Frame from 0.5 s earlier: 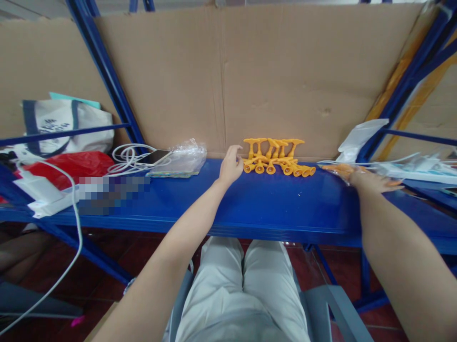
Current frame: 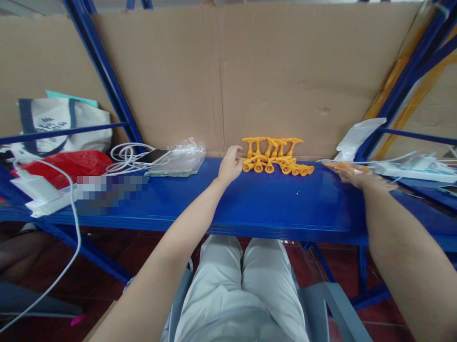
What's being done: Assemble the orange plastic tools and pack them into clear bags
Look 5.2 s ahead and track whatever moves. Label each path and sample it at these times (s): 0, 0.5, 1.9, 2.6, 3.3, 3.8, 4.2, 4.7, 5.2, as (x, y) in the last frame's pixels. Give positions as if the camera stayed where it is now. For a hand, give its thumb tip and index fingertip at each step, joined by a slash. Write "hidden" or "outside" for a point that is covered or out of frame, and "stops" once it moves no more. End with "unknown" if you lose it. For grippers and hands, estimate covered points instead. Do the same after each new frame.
clear bag with colorful header: hidden hidden hidden hidden (174, 156) (177, 138) (222, 157) (231, 172) (229, 173)
orange T-shaped plastic tool: (248, 164) (248, 164) (239, 164) (243, 164) (247, 162) (248, 162) (262, 147) (276, 155) (268, 170)
left hand: (236, 160)/(242, 151) (237, 163)/(245, 156) (208, 161)/(202, 154) unknown
right hand: (342, 167)/(371, 168) (343, 168)/(362, 169) (245, 168)/(239, 153) (235, 170)/(232, 168) (249, 169)/(248, 162) (251, 164)/(251, 160) (267, 149)/(266, 144) (281, 154)/(286, 149) (272, 164)/(277, 162)

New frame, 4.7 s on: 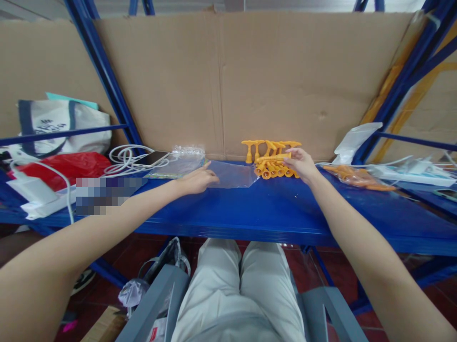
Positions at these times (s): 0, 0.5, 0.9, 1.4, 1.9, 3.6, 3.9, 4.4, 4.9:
clear bag with colorful header: (230, 175) (228, 176) (221, 176) (228, 167) (232, 175) (252, 176) (252, 177) (251, 177) (245, 181)
orange T-shaped plastic tool: (275, 158) (266, 173) (266, 173) (260, 173) (253, 175) hidden (242, 180) (242, 182) (239, 187)
left hand: (206, 181)/(216, 186) (233, 176)/(239, 173) (248, 181)/(252, 182) (251, 177)/(256, 175) (249, 172)/(253, 173) (223, 179)/(222, 181) (223, 177)/(222, 181) (234, 167)/(236, 165) (244, 171)/(244, 166)
right hand: (279, 157)/(285, 152) (271, 167)/(276, 165) (274, 169)/(275, 165) (270, 170)/(273, 166) (263, 175)/(267, 168) unknown

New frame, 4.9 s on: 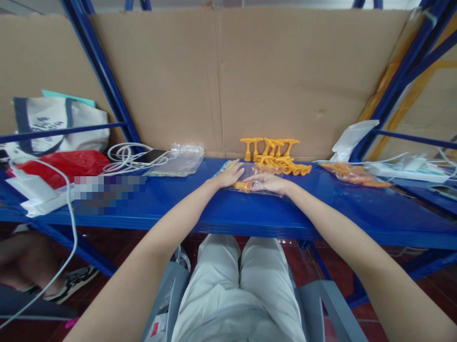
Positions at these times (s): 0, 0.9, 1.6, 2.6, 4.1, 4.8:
clear bag with colorful header: (244, 179) hidden (236, 173) (236, 174) (243, 180) (245, 178)
orange T-shaped plastic tool: (239, 185) (227, 181) (227, 181) (227, 181) (236, 188) (237, 185)
orange T-shaped plastic tool: (266, 165) (265, 166) (270, 166) (290, 153) (248, 175) (241, 174)
right hand: (249, 190)/(242, 183) (263, 171)/(263, 172) (272, 168)/(272, 165) (290, 149)/(292, 148) (251, 180)/(255, 179) (272, 167)/(269, 169)

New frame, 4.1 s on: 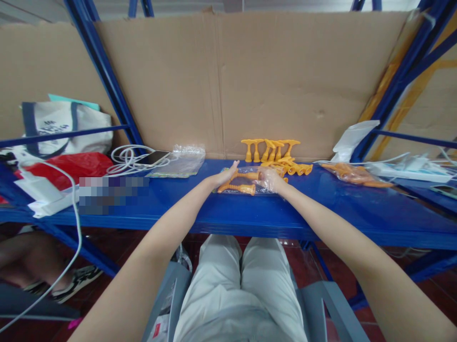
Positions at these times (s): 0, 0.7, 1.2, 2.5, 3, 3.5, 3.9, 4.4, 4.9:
orange T-shaped plastic tool: (248, 176) (240, 175) stops
orange T-shaped plastic tool: hidden (270, 176) (269, 177) (266, 173) (262, 170) (256, 171) (252, 171) (248, 170) (247, 171)
left hand: (235, 161)/(239, 159) (242, 172)/(242, 169) (234, 169)/(233, 166) (238, 172)/(237, 168) (235, 169)/(234, 168) (239, 170)/(238, 168) stops
right hand: (252, 181)/(256, 180) (272, 167)/(270, 170) (271, 184)/(269, 180) (271, 173)/(269, 171) (265, 170)/(264, 170) unknown

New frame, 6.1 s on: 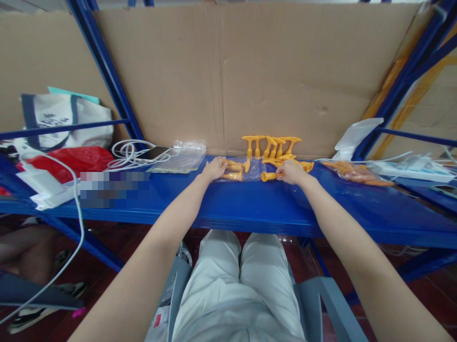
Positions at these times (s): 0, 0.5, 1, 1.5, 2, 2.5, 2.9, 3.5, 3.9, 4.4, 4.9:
clear bag with colorful header: (237, 170) (238, 170) (243, 171) (243, 173) (241, 173) (242, 172) (242, 172) (244, 173) (244, 173) (242, 177) (246, 186)
orange T-shaped plastic tool: (231, 176) (231, 176) (235, 177) (238, 179) (237, 179) (236, 179) (237, 179) (237, 179) (238, 179) (241, 183) (260, 191)
orange T-shaped plastic tool: (232, 168) (233, 168) (236, 169) (241, 173) (239, 172) (237, 171) (238, 171) (239, 172) (240, 172) (240, 176) (249, 187)
orange T-shaped plastic tool: (238, 164) (238, 165) (240, 166) (243, 168) (243, 167) (241, 167) (241, 167) (242, 167) (242, 167) (241, 170) (233, 182)
orange T-shaped plastic tool: (272, 176) (269, 170) (260, 171) (254, 171) (250, 172) (248, 172) (248, 172) (250, 173) (249, 172) (247, 173) (243, 181)
left hand: (225, 162)/(226, 158) (224, 160)/(223, 156) (229, 160)/(230, 157) (234, 161)/(235, 157) (222, 160)/(220, 163) (226, 164)/(225, 167) (229, 164)/(228, 169) (233, 166)/(230, 169) (231, 165)/(232, 164) stops
right hand: (278, 176)/(274, 175) (274, 169)/(270, 169) (261, 173)/(257, 171) (260, 173)/(254, 169) (264, 174)/(265, 182) (259, 176)/(261, 179) (258, 176)/(261, 180) (263, 174)/(259, 172) (266, 171)/(259, 168) (264, 171)/(265, 173) (264, 168)/(269, 175)

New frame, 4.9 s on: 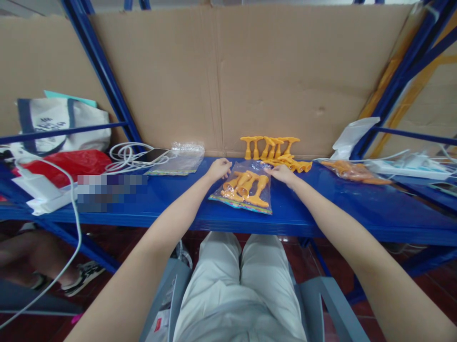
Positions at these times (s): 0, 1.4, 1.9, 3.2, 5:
clear bag with colorful header: (244, 187) (249, 189) (247, 188) (243, 188) (369, 169)
left hand: (231, 164)/(231, 168) (236, 172)/(233, 169) (226, 172)/(231, 174) (231, 163)/(235, 168) (225, 163)/(231, 154)
right hand: (262, 168)/(268, 175) (265, 173)/(267, 170) (270, 173)/(268, 175) (244, 171)/(246, 172) (369, 162)/(402, 167)

